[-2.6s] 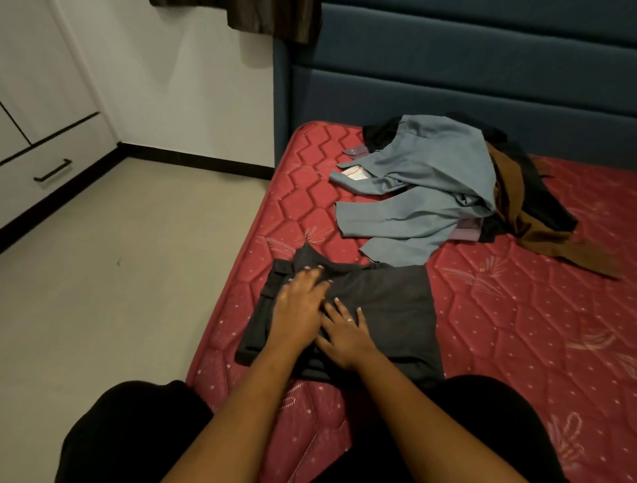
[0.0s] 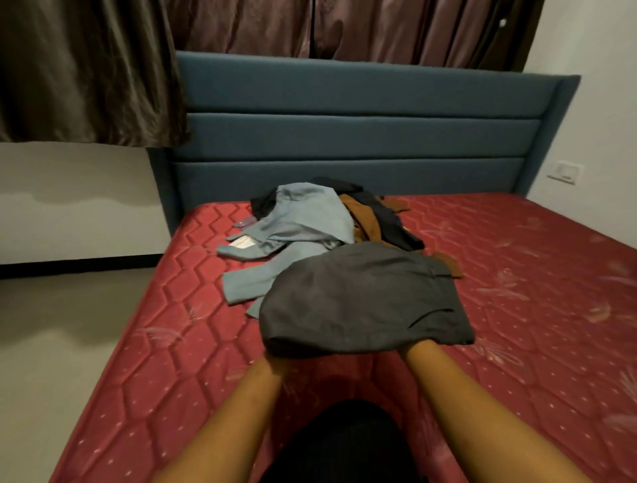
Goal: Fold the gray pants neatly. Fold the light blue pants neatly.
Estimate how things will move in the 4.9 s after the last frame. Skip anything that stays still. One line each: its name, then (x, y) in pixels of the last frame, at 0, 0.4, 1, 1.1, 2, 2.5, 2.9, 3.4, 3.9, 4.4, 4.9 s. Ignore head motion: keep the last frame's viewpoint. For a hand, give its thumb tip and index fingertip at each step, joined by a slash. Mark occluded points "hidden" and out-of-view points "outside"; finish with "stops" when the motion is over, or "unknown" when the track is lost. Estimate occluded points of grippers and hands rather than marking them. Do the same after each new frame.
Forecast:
dark gray pants: hidden hidden (452, 304) (433, 293) stops
light blue pants: (297, 227) (297, 227) (297, 227) (297, 227) (293, 241) (269, 262) (232, 297) (178, 404) outside outside (167, 467)

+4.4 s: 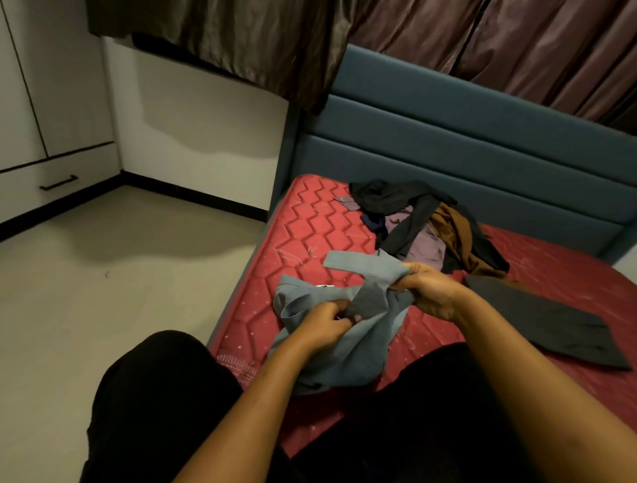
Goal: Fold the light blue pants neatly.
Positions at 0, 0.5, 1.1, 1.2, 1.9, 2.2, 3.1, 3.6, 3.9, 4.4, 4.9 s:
light blue pants: (353, 334) (347, 325) (335, 330) (333, 328) (333, 313) (333, 317) (329, 326) (338, 327) (342, 335) (335, 343) (335, 341)
left hand: (361, 317)/(359, 318) (319, 297)/(330, 286) (310, 312)/(317, 303) (309, 315)/(315, 310) (316, 292)/(313, 294) (311, 302)/(313, 298) (332, 305)/(325, 303) (338, 299)/(332, 298) (342, 320)/(334, 313) (338, 292)/(319, 304) (339, 295)/(314, 305)
right hand: (391, 290)/(377, 284) (407, 318)/(389, 318) (334, 307)/(326, 310) (329, 309)/(322, 308) (333, 286)/(329, 285) (326, 296)/(323, 298) (336, 299)/(341, 304) (366, 279)/(372, 283) (363, 276)/(369, 278) (339, 275)/(342, 278) (338, 291)/(342, 286)

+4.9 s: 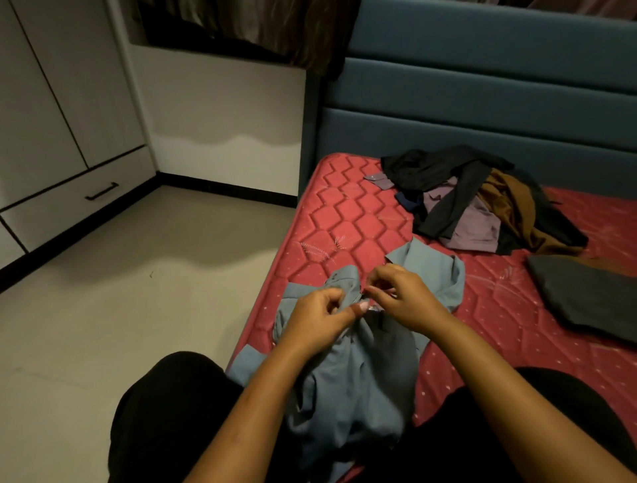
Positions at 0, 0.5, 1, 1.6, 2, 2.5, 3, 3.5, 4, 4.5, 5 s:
light blue pants: (358, 364) (351, 366) (347, 358) (349, 364) (345, 364) (346, 366) (345, 367) (346, 363) (338, 368) stops
left hand: (362, 305)/(333, 318) (355, 289)/(351, 294) (342, 293)/(335, 287) (352, 300)/(354, 278) (348, 305)/(355, 267) (357, 307)/(356, 273) (356, 298)/(346, 282) (338, 295)/(327, 288) (333, 302)/(333, 298) (333, 300)/(317, 284) (333, 301)/(317, 285)
right hand: (362, 298)/(366, 292) (375, 302)/(362, 288) (356, 308)/(352, 293) (365, 301)/(357, 293) (362, 305)/(359, 298) (354, 306)/(364, 304) (355, 304)/(369, 306) (366, 307)/(375, 305) (349, 315)/(347, 304) (344, 315)/(341, 311) (350, 314)/(352, 308)

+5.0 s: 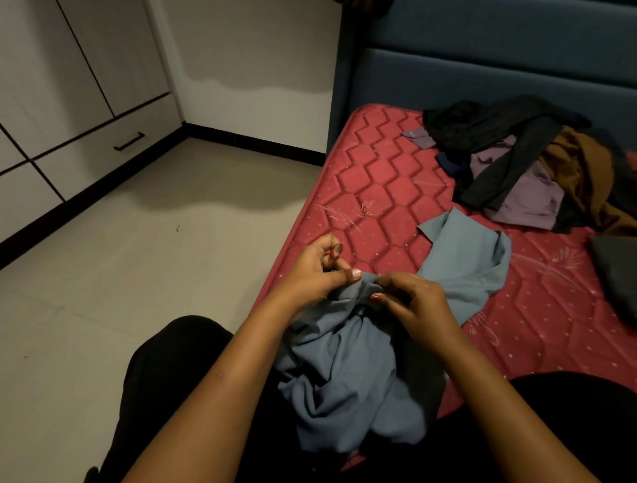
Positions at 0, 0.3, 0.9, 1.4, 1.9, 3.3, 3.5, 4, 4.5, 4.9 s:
light blue pants: (356, 357) (355, 358) (355, 358) (359, 364) (364, 361) outside (451, 153) (414, 232) (410, 229) (400, 242)
left hand: (354, 278)/(336, 261) (357, 279)/(341, 262) (357, 273)/(342, 262) (360, 274)/(358, 267) (360, 284)/(350, 272) outside (367, 194)/(337, 174) (316, 284)/(306, 277) (302, 273)/(315, 261) (288, 300)/(300, 287)
right hand: (372, 295)/(375, 287) (374, 297)/(366, 284) (369, 288)/(372, 291) (366, 288)/(364, 284) (375, 312)/(383, 305) outside (502, 252)/(510, 238) (448, 314)/(451, 316) (493, 302)/(483, 295) (484, 328)/(478, 318)

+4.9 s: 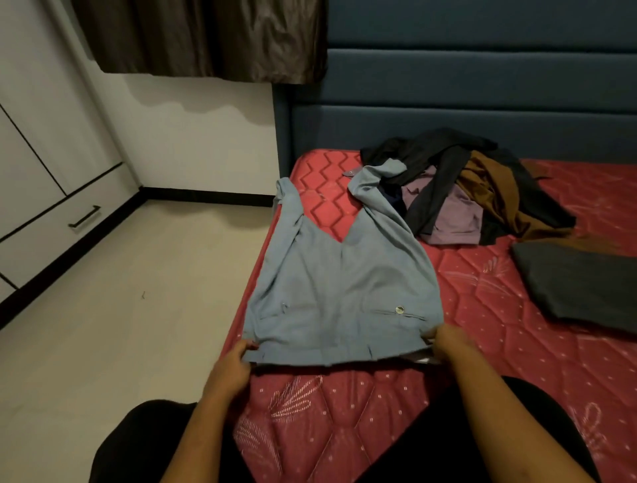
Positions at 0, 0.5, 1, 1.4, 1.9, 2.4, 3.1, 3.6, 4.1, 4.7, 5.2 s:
light blue pants: (343, 284) (338, 285) (349, 284) (351, 277) (344, 268) (357, 253) (400, 244) (413, 238) (364, 199) (345, 285) (336, 295)
left hand: (247, 359)/(258, 344) (258, 336)/(251, 328) (291, 312)/(290, 308) (334, 316)/(343, 317) (329, 278)/(361, 283) (353, 247)/(372, 255) (387, 262)/(383, 220) (396, 283)/(382, 223) (270, 187)/(268, 183) (276, 312)/(283, 283) (358, 333)/(354, 305)
right hand: (429, 349)/(425, 339) (411, 335)/(404, 319) (427, 327)/(433, 324) (383, 318)/(387, 308) (357, 288)/(350, 279) (362, 292)/(351, 264) (415, 161)/(397, 148) (463, 120)/(453, 106) (490, 96)/(473, 88) (475, 330)/(454, 331) (424, 308)/(450, 310)

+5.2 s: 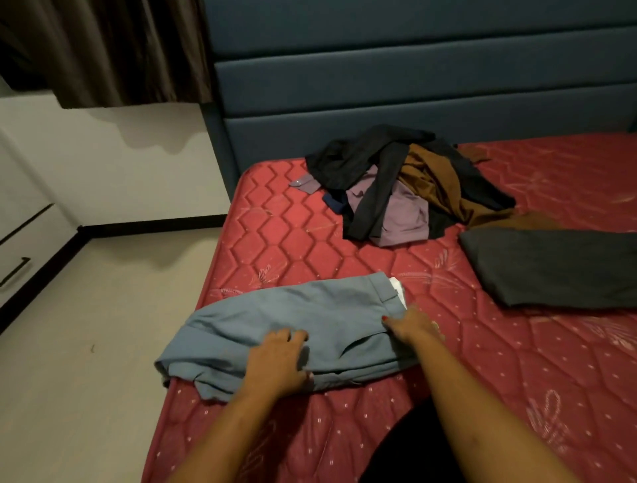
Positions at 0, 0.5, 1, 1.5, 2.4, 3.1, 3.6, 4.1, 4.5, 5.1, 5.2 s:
light blue pants: (284, 324) (291, 332) (287, 337) (286, 339) (259, 276) (229, 139) (298, 334) (294, 332) (300, 329) (310, 323) (310, 323)
left hand: (308, 364)/(302, 332) (358, 379)/(354, 351) (382, 364)/(377, 349) (368, 388)/(377, 366) (250, 318)/(226, 319) (108, 188)/(103, 193) (237, 332)/(232, 324) (373, 356)/(357, 311) (381, 369)/(364, 333) (284, 359)/(287, 344) (231, 368)/(232, 351)
right hand: (379, 319)/(407, 314) (389, 337)/(408, 301) (407, 335)/(417, 321) (390, 344)/(402, 345) (331, 143)/(346, 148) (421, 152)/(435, 135) (401, 305)/(440, 297) (429, 279)/(447, 275) (432, 304)/(478, 303) (349, 333)/(352, 309) (353, 331)/(354, 307)

